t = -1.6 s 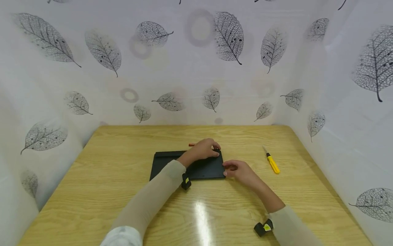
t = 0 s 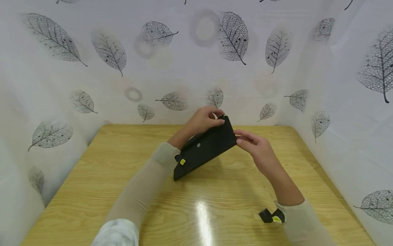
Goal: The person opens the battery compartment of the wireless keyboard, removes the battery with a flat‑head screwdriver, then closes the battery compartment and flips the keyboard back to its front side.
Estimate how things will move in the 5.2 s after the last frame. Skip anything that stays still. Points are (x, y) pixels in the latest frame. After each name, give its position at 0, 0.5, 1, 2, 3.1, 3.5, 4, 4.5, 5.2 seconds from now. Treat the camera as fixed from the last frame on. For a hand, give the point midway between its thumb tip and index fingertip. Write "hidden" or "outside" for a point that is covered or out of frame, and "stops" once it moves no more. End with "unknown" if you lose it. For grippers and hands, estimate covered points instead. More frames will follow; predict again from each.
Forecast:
black wireless keyboard: (203, 149) (214, 144) (227, 139) (222, 139) (212, 141) (205, 142) (199, 144) (195, 147) (207, 156)
left hand: (225, 118) (229, 110) (230, 105) (221, 103) (205, 120) (191, 122) (176, 126) (165, 137) (173, 158)
right hand: (235, 136) (239, 128) (239, 122) (230, 119) (212, 129) (207, 143) (211, 154) (216, 157) (232, 156)

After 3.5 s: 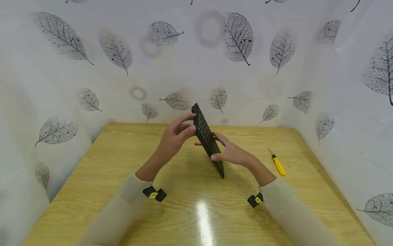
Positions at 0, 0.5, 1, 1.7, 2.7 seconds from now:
black wireless keyboard: (209, 141) (203, 143) (198, 147) (210, 156) (211, 163)
left hand: (195, 121) (180, 125) (169, 136) (176, 157) (176, 168)
right hand: (210, 143) (214, 154) (219, 157) (235, 156) (238, 162)

